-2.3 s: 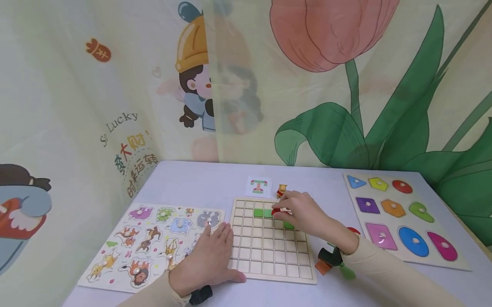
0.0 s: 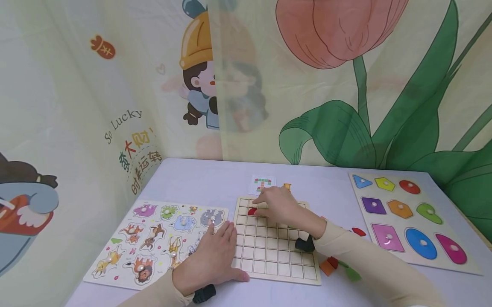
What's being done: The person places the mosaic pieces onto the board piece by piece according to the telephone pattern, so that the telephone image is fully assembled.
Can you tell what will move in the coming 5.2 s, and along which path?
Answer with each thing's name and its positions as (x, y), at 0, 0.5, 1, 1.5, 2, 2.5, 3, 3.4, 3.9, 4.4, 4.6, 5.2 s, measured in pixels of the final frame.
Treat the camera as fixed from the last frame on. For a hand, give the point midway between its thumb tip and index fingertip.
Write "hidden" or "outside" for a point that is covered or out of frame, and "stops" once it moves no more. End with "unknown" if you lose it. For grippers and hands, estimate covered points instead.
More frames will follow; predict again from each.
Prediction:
green square tile: hidden hidden (338, 241) (338, 241) (336, 240) (336, 240) (314, 223) (280, 221) (256, 218) (252, 219) stops
right hand: (253, 210) (287, 210) (325, 223) (334, 245) (334, 244) (334, 242) (311, 226) (277, 224) (253, 218) (249, 222) stops

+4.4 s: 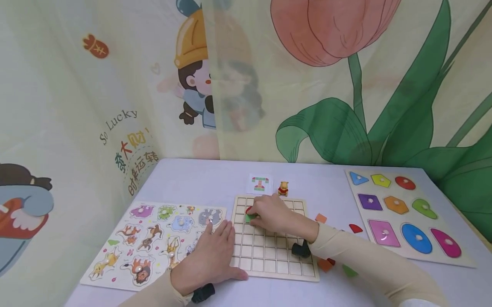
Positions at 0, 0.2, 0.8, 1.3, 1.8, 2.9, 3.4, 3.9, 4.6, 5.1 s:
orange square tile: (321, 218) (321, 218) (321, 218) (321, 218) (321, 218) (321, 218) (320, 218) (319, 219) (312, 213) (280, 219)
right hand: (247, 221) (247, 221) (247, 222) (253, 215) (285, 215) (329, 223) (318, 221) (317, 221) (308, 217) (276, 223)

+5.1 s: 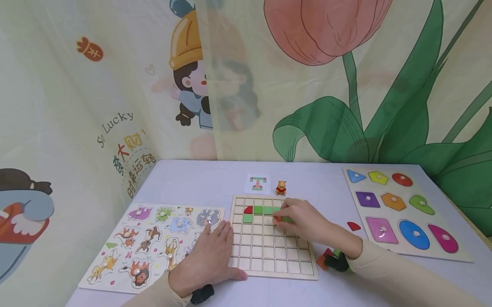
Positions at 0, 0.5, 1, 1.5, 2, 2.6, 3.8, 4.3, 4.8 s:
orange square tile: (278, 218) (268, 218) stops
orange square tile: (355, 254) (355, 254) (355, 254) (355, 254) (355, 254) (355, 254) (356, 254) (355, 250) (319, 232)
right hand: (274, 223) (264, 222) (264, 222) (265, 222) (286, 215) (337, 229) (353, 257) (353, 252) (316, 236)

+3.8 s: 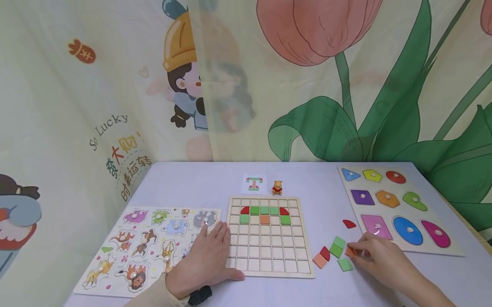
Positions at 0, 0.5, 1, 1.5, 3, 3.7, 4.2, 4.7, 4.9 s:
orange square tile: (351, 252) (351, 247) (315, 231) (279, 229) (265, 228) stops
right hand: (349, 254) (348, 249) (312, 235) (277, 230) (263, 230) (304, 239) (312, 260) (314, 263) (314, 263)

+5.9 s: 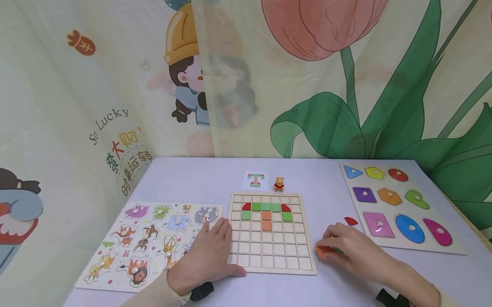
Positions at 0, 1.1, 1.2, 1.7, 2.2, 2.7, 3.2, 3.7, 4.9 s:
orange square tile: (323, 252) (269, 234) stops
red quarter-circle tile: (351, 221) (351, 221) (351, 221) (351, 221) (351, 221) (351, 221) (351, 221) (351, 222) (335, 216)
right hand: (317, 254) (265, 237) (265, 239) (264, 242) (264, 237) (300, 217) (341, 218) (348, 224) (331, 221)

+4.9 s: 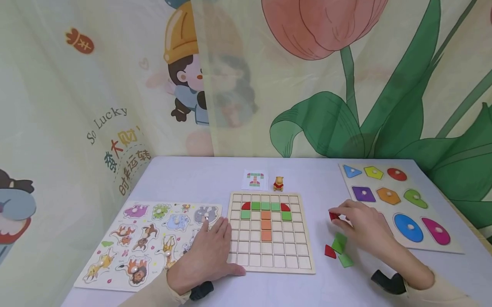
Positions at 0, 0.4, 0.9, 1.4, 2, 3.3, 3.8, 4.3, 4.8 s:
red quarter-circle tile: (334, 216) (302, 222) (279, 234) stops
red quarter-circle tile: (330, 252) (330, 252) (330, 252) (330, 252) (330, 252) (330, 252) (327, 248) (320, 243) (321, 243)
right hand: (330, 221) (298, 226) (274, 239) (272, 238) (272, 238) (324, 245) (324, 254) (318, 243) (318, 248)

